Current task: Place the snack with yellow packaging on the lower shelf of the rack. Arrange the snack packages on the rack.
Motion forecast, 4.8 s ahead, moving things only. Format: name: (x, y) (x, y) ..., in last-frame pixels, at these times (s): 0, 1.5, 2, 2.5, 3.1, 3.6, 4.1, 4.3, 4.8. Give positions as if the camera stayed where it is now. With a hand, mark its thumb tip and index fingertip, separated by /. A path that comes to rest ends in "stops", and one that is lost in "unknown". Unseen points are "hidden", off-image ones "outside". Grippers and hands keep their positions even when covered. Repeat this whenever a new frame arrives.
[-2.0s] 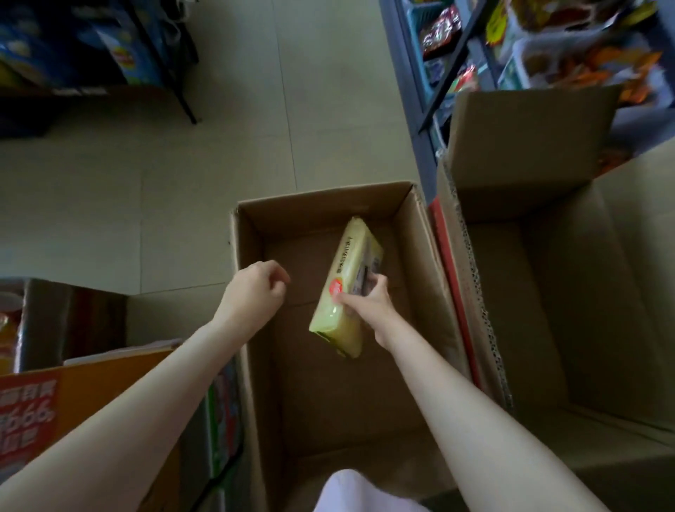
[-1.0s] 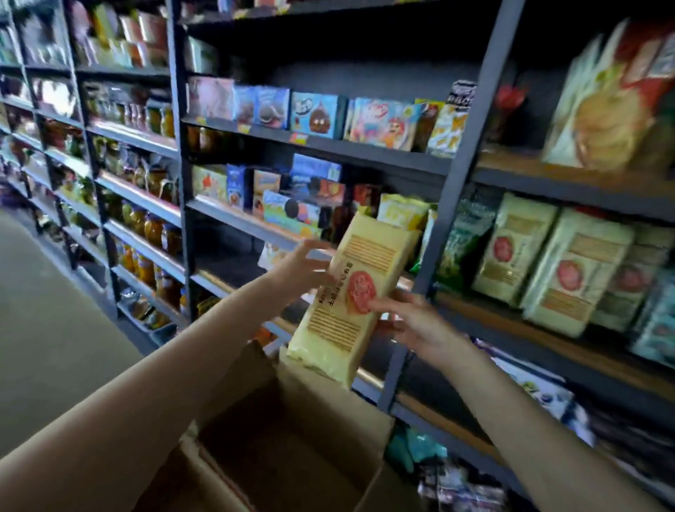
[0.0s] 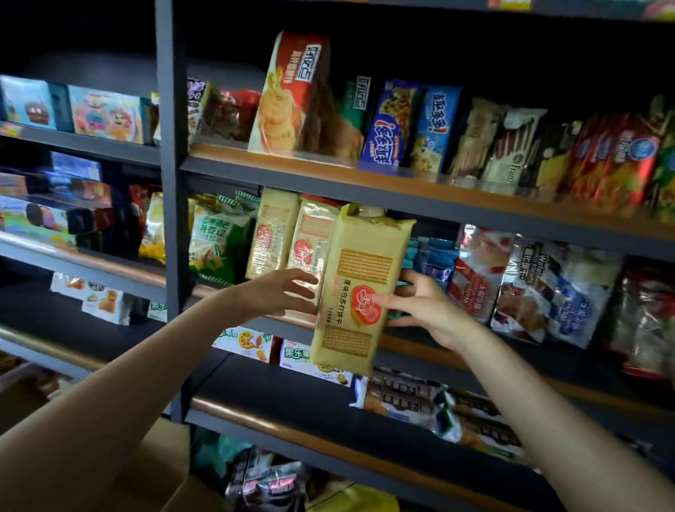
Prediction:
yellow cracker pack: (360, 290) (286, 252) (282, 248) (276, 255) stops
left hand: (318, 309)/(322, 287) (241, 269)/(237, 230) (228, 260)/(236, 232) (200, 177)/(211, 157) (266, 132)/(260, 80) (273, 139)/(254, 69) (259, 131)/(253, 56) (265, 132)/(256, 61) (267, 135)/(267, 66)
right hand: (369, 298)/(375, 275) (268, 251)/(284, 214) (276, 256)/(271, 229) (252, 172)/(244, 145) (278, 151)/(294, 69) (288, 144)/(287, 69) (262, 146)/(287, 67) (276, 146)/(293, 64) (280, 133)/(290, 56)

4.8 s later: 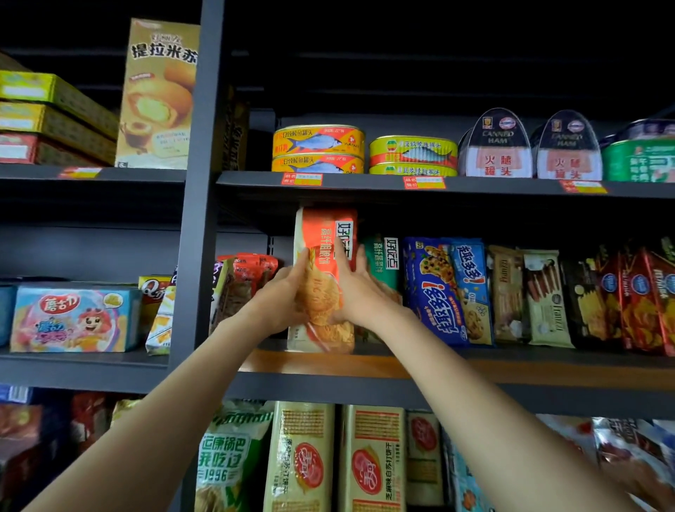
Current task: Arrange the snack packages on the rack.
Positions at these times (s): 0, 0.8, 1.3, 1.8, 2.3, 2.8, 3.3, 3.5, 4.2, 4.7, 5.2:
green biscuit pack: (384, 269) (384, 269) (382, 285) (382, 284) (380, 276) stops
left hand: (309, 318)/(306, 243) (358, 285)/(364, 244) (390, 303)/(383, 280) (397, 300)/(385, 280) (429, 337)/(415, 271) (416, 332)/(417, 262) (427, 324)/(425, 253) (427, 326)/(421, 256) (459, 313)/(455, 251) (454, 310)/(452, 249) (462, 299)/(453, 244)
right hand: (331, 316)/(337, 234) (395, 312)/(389, 254) (388, 291)/(372, 244) (390, 278)/(374, 241) (450, 329)/(440, 262) (433, 324)/(422, 255) (438, 307)/(429, 244) (436, 303)/(430, 241) (480, 327)/(460, 261) (475, 313)/(458, 256) (480, 304)/(467, 254)

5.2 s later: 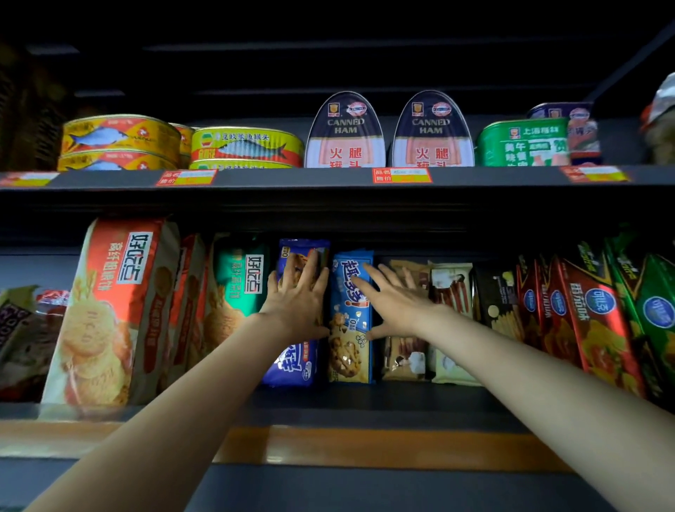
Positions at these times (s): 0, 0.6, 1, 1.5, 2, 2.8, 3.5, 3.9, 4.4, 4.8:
left hand: (333, 328)/(326, 259) (300, 324)/(291, 266) (285, 329)/(288, 265) (321, 321)/(320, 258) (309, 332)/(307, 269) (301, 329)/(299, 265) (368, 328)/(369, 279) (376, 321)/(379, 294) (388, 352)/(405, 335) (401, 344)/(424, 301)
right hand: (363, 334)/(351, 271) (304, 324)/(305, 261) (309, 329)/(301, 262) (363, 323)/(365, 260) (313, 320)/(306, 260) (317, 325)/(311, 260) (407, 329)/(402, 264) (398, 334)/(385, 272) (412, 326)/(389, 278) (450, 330)/(439, 261)

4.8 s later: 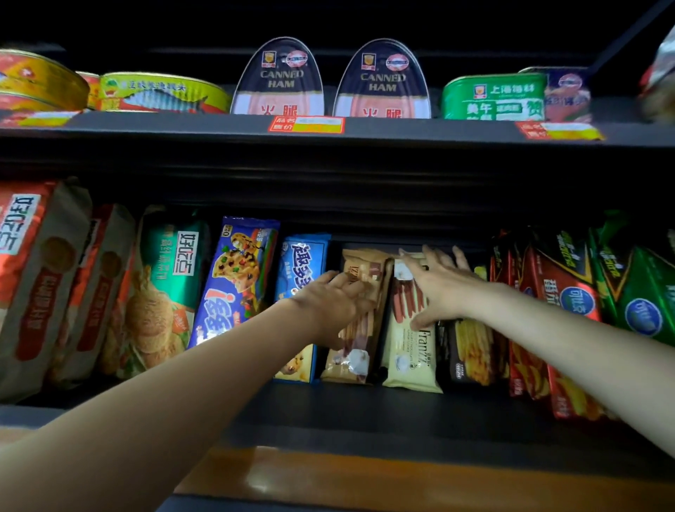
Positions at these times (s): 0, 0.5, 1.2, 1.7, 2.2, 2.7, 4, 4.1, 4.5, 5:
cream Franzzi pack: (412, 322) (413, 320) (407, 319) (408, 319) (411, 319) (411, 318) (410, 318) (412, 318) (415, 309) (415, 309)
dark brown Franzzi pack: (468, 327) (468, 327) (468, 327) (468, 327) (468, 327) (470, 323) (467, 319) (467, 320) (476, 325) (501, 304)
red chip pack: (570, 322) (570, 322) (570, 322) (570, 322) (570, 322) (570, 322) (570, 322) (570, 322) (570, 322) (588, 323)
green chip pack: (646, 301) (646, 301) (646, 301) (646, 301) (646, 301) (646, 301) (646, 301) (646, 301) outside outside
left hand: (348, 340)/(380, 292) (356, 303)/(395, 285) (376, 293)/(388, 256) (357, 332)/(378, 261) (382, 310)/(370, 247) (424, 335)/(418, 258) (419, 341)/(426, 267) (426, 338)/(429, 261) (533, 359)/(520, 267) (585, 381)/(579, 270)
right hand: (407, 327)/(403, 249) (413, 338)/(402, 255) (408, 331)/(402, 250) (403, 352)/(392, 262) (405, 342)/(397, 257) (486, 364)/(466, 269) (487, 305)/(454, 272) (487, 317)/(460, 278) (661, 345)/(623, 274) (665, 315)/(641, 234)

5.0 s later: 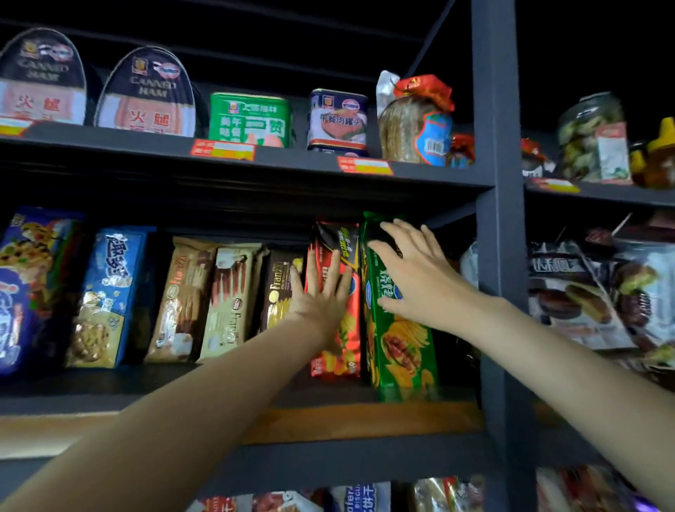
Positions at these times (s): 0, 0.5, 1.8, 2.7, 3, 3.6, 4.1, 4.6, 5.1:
green chip pack: (399, 308) (398, 307) (400, 307) (390, 300) (385, 295) (393, 293) stops
left hand: (347, 348)/(348, 260) (325, 341)/(321, 257) (330, 318)/(327, 247) (337, 332)/(347, 279) (337, 335)/(345, 282) (375, 312)/(361, 253) (371, 307)/(358, 242) (372, 306)/(353, 240) (338, 294)/(324, 239)
right hand: (373, 292)/(364, 232) (366, 287)/(357, 247) (390, 327)/(374, 240) (360, 338)/(397, 254) (369, 334)/(398, 251) (377, 336)/(398, 248) (386, 338)/(391, 251) (371, 314)/(407, 240) (358, 298)/(388, 222)

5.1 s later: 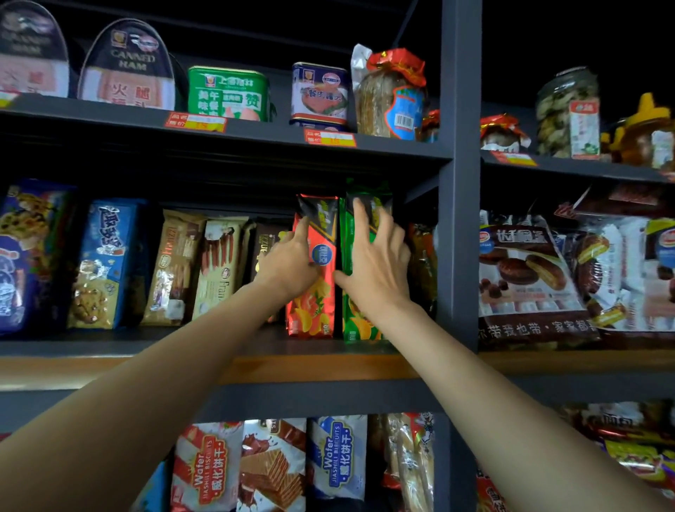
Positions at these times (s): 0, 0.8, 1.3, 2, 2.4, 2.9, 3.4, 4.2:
dark blue cookie pack: (28, 257) outside (5, 255) (19, 243) stops
tan Franzzi pack: (174, 268) (154, 267) (173, 271) (156, 269) (168, 270) stops
dark brown Franzzi pack: (268, 253) (268, 253) (268, 253) (268, 253) (268, 253) (268, 253) (264, 276) (264, 275)
green chip pack: (366, 264) (344, 260) stops
left hand: (316, 263)/(304, 212) (15, 285)/(55, 247) (68, 259)/(103, 231) (131, 267)/(164, 244) (160, 273)/(194, 238) (182, 277)/(214, 232) (203, 277)/(235, 246) (204, 273)/(236, 246)
right hand: (333, 265)/(360, 194) (114, 298)/(149, 237) (159, 288)/(163, 215) (191, 264)/(197, 206) (220, 266)/(236, 207) (214, 265)/(233, 207) (266, 284)/(259, 224) (276, 245)/(255, 213)

